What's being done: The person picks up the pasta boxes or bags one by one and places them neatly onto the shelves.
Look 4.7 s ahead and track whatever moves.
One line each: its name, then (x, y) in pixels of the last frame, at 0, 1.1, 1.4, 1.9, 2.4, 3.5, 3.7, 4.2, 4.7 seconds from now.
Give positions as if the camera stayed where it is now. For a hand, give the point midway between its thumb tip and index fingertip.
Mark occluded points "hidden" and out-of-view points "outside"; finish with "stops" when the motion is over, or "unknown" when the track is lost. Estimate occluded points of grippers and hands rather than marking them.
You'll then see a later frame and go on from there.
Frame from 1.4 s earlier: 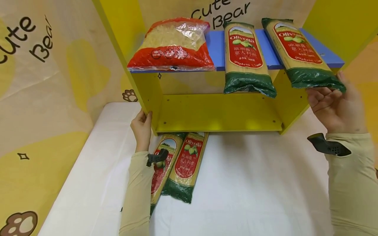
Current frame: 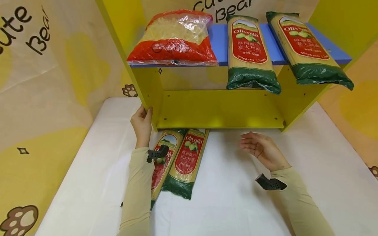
green and red spaghetti bag: (187, 159) (187, 159) (187, 159) (187, 159) (186, 158) (188, 160) (191, 164) (198, 174) (203, 176)
right hand: (245, 136) (208, 152) (205, 152) (202, 153) (194, 154) (192, 154) (193, 157) (199, 167) (203, 169)

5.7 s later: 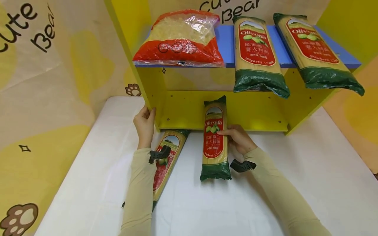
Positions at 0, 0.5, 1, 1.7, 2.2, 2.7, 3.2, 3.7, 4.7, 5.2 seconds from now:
green and red spaghetti bag: (214, 136) (211, 125) (210, 120) stops
right hand: (216, 131) (213, 121) (213, 117) (213, 115) (214, 113) (217, 116) (222, 130) (205, 156) (173, 165) (171, 163)

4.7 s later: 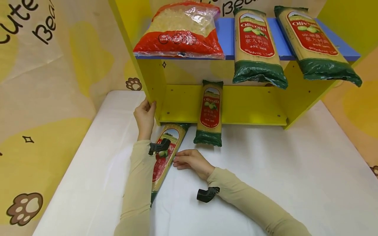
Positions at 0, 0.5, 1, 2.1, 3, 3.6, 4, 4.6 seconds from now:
green and red spaghetti bag: (161, 161) (161, 161) (159, 160) (159, 165) (191, 172) (232, 142) (240, 128) (240, 116)
right hand: (173, 158) (171, 156) (166, 152) (167, 155) (194, 160) (238, 127) (249, 118) (245, 107)

